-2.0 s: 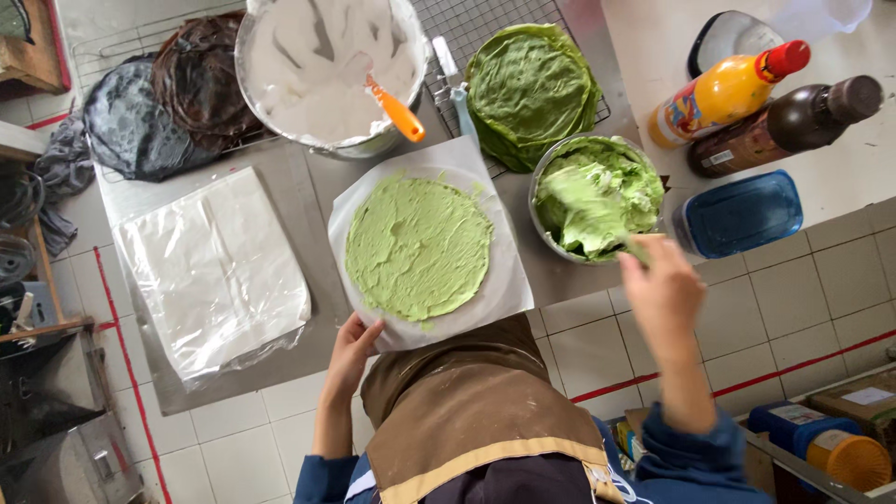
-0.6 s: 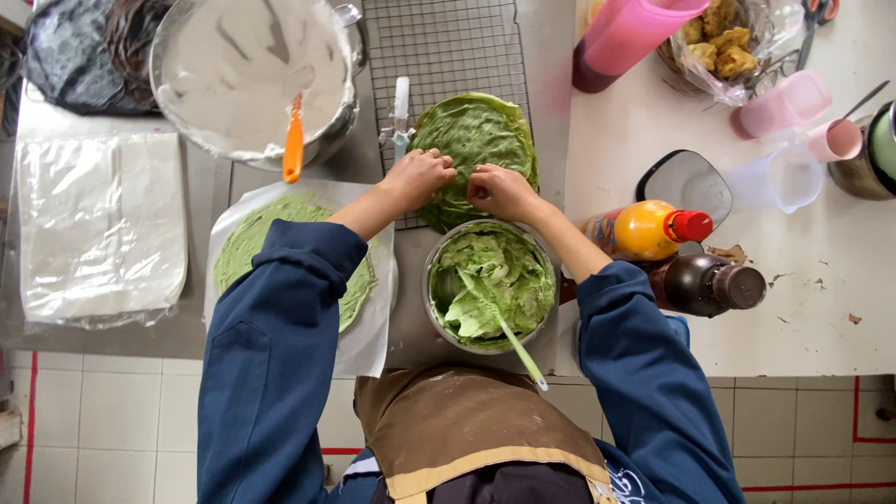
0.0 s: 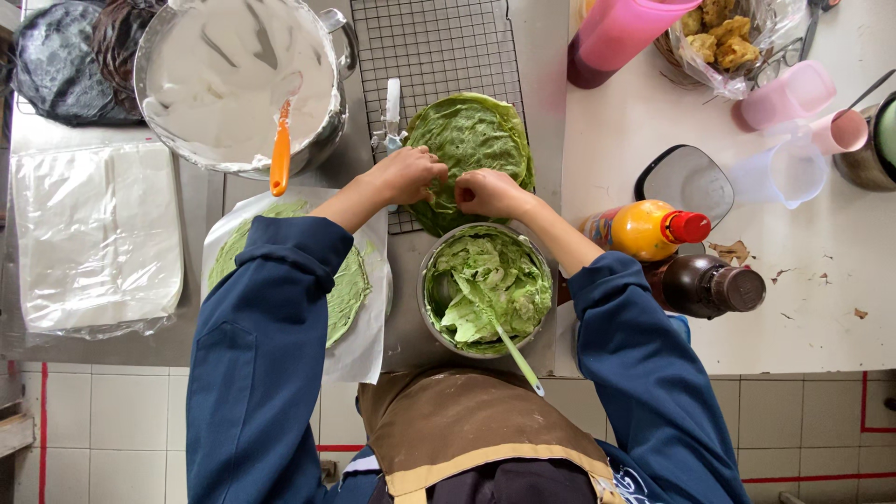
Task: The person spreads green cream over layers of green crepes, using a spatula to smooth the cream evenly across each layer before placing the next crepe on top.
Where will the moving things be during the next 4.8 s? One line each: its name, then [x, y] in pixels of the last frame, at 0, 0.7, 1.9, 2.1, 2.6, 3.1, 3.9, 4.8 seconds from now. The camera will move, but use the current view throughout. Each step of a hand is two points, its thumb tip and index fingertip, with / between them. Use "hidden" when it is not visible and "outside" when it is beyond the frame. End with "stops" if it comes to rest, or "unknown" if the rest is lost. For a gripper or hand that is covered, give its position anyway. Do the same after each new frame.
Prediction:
thin green crepe: [468, 151] [467, 153] [465, 144] [473, 128] [496, 74] [471, 106] [261, 273] [440, 179]
left hand: [432, 198]/[441, 181] [427, 191]/[435, 180] [430, 138]/[431, 134] [438, 100]/[439, 95] [458, 11]/[455, 11] [377, 56]/[360, 64] [221, 239]/[241, 236] [459, 100]/[462, 107]
right hand: [464, 207]/[466, 203] [464, 199]/[462, 191] [496, 157]/[495, 152] [506, 125]/[505, 121] [551, 37]/[549, 41] [549, 78]/[560, 89] [324, 220]/[321, 202] [467, 209]/[468, 203]

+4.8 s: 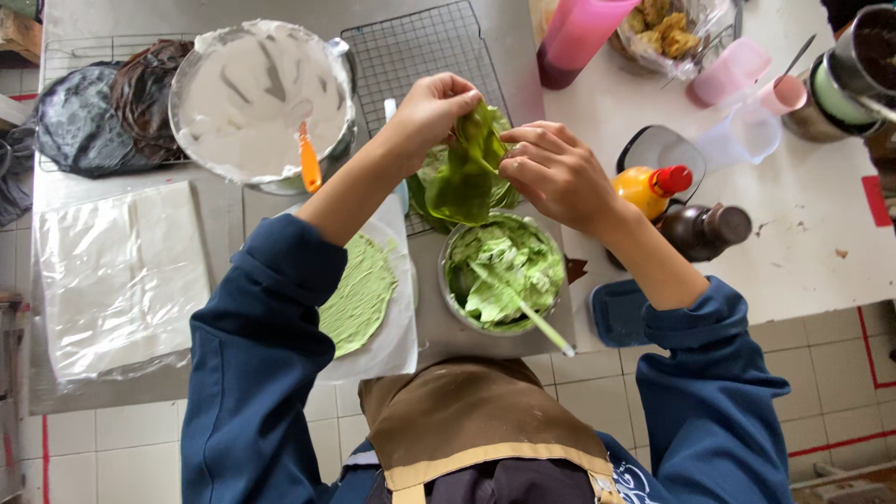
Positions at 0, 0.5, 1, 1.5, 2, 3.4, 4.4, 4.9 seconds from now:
thin green crepe: [468, 165] [487, 68] [481, 73] [473, 17] [489, 169] [252, 260] [280, 239] [296, 262]
left hand: [476, 93]/[477, 100] outside/[458, 1] outside outside [496, 87]/[490, 82] [171, 242]/[170, 235] [209, 249]/[210, 240] [245, 315]/[248, 308]
right hand: [504, 177]/[507, 169] [527, 123]/[527, 116] [523, 158]/[524, 153] [524, 172]/[525, 166] [506, 130]/[480, 103] [283, 230]/[278, 224] [332, 226]/[317, 223] [339, 296]/[327, 291]

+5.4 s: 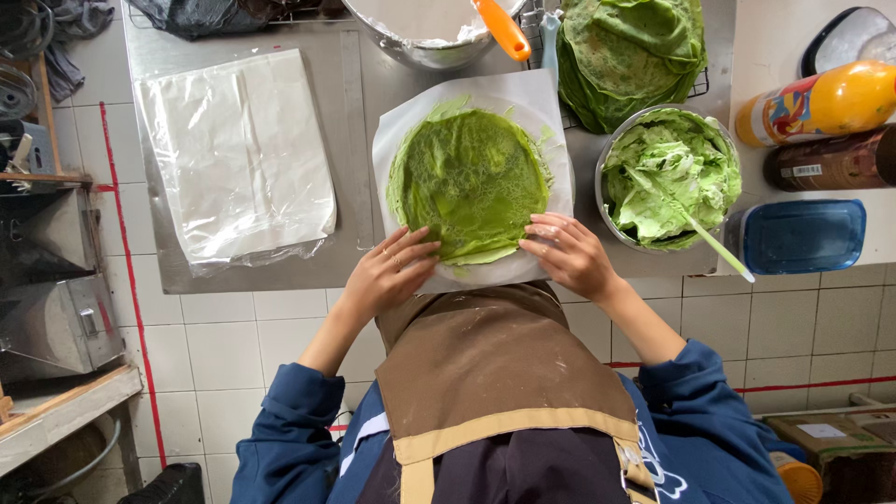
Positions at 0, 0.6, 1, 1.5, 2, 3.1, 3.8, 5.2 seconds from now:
light green spatula: [687, 220] [687, 220] [687, 220] [687, 220] [687, 220] [664, 261] [664, 246] [548, 185]
thin green crepe: [468, 186] [466, 186] [464, 189] [453, 188] [468, 185] [492, 201] [492, 201] [468, 182]
green crepe cake on parchment-lined turntable: [469, 188] [467, 187] [463, 190] [450, 189] [461, 186] [494, 201] [494, 201] [470, 183]
left hand: [429, 269]/[433, 262] [463, 303]/[470, 269] [412, 213]/[404, 180] [429, 186]/[420, 151] [459, 167]/[456, 116] [636, 253]/[640, 241] [612, 299]/[623, 297] [400, 245]/[407, 238]
right hand: [532, 249]/[521, 241] [504, 273]/[495, 260] [508, 258]/[499, 243] [475, 206]/[488, 149] [522, 201]/[544, 144] [727, 281]/[723, 284] [703, 270]/[683, 277] [587, 227]/[586, 227]

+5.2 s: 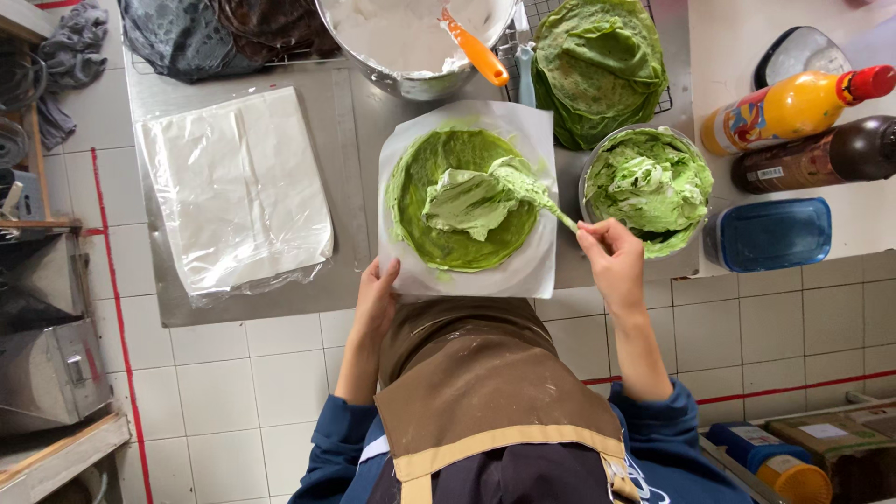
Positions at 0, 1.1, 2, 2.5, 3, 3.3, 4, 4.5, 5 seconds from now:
light green spatula: [539, 196] [585, 216] [595, 199] [587, 226] [574, 231] [589, 230] [522, 276] [545, 262] [580, 241]
thin green crepe: [462, 199] [465, 199] [471, 198] [469, 201] [469, 201] [470, 206] stops
left hand: [400, 262]/[406, 255] [423, 280]/[423, 270] [436, 280]/[427, 263] [432, 283]/[418, 260] [430, 281]/[425, 273] [425, 285]/[423, 275] [434, 288]/[429, 270] [430, 284]/[424, 268] [417, 279]/[412, 263]
right hand: [580, 232]/[580, 232] [613, 249]/[614, 255] [620, 230]/[623, 237] [609, 256]/[611, 265] [609, 264]/[611, 268] [604, 263]/[605, 274] [566, 287]/[569, 298] [570, 279]/[575, 292] [611, 271]/[614, 275]

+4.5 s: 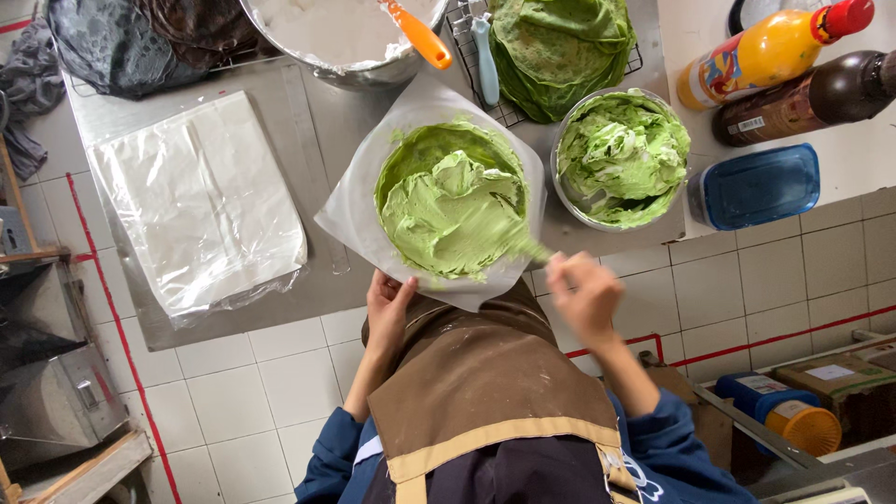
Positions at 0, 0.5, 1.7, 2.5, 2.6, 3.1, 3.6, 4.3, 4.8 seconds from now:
light green spatula: [526, 245] [560, 219] [504, 273] [545, 231] [504, 262] [511, 235] [522, 227] [538, 221] [552, 220]
green crepe cake on parchment-lined turntable: [452, 199] [447, 200] [445, 211] [439, 206] [438, 206] [440, 202] [440, 195] stops
left hand: [412, 279]/[406, 263] [399, 275]/[392, 259] [386, 285]/[394, 279] [395, 284]/[396, 275] [406, 285]/[408, 281] [391, 278]/[395, 271] [403, 279]/[390, 266] [373, 256]/[376, 248] [398, 267]/[363, 251]
right hand: [552, 261]/[558, 274] [593, 249]/[596, 252] [536, 282]/[542, 286] [586, 239]/[588, 254] [548, 269]/[556, 275] [533, 248]/[542, 259] [553, 239]/[557, 251] [568, 246]/[571, 254] [582, 248]/[590, 256]

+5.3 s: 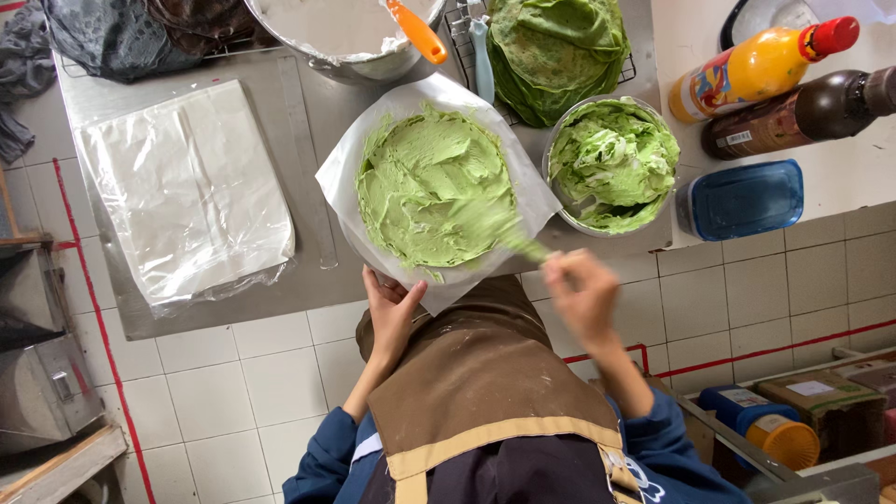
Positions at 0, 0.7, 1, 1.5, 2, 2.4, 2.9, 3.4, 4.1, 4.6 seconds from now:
light green spatula: [515, 239] [528, 230] [503, 259] [513, 239] [515, 219] [512, 233] [498, 200] [481, 211] [503, 180] [544, 188]
green crepe cake on parchment-lined turntable: [435, 190] [437, 195] [439, 194] [442, 198] [446, 202] [444, 203] [439, 205] [443, 209] stops
left hand: [419, 282]/[381, 252] [398, 276]/[358, 249] [393, 274]/[358, 250] [399, 279]/[365, 256] [380, 269]/[362, 248] [389, 277]/[392, 274] [387, 277]/[388, 264] [375, 269]/[380, 259] stops
right hand: [554, 259]/[557, 270] [557, 244]/[558, 258] [531, 276]/[537, 279] [535, 249]/[543, 261] [537, 220]/[542, 234] [529, 244]/[535, 257] [513, 203]/[525, 222] [482, 224]/[499, 241] [520, 194]/[525, 203] [570, 214]/[574, 230]

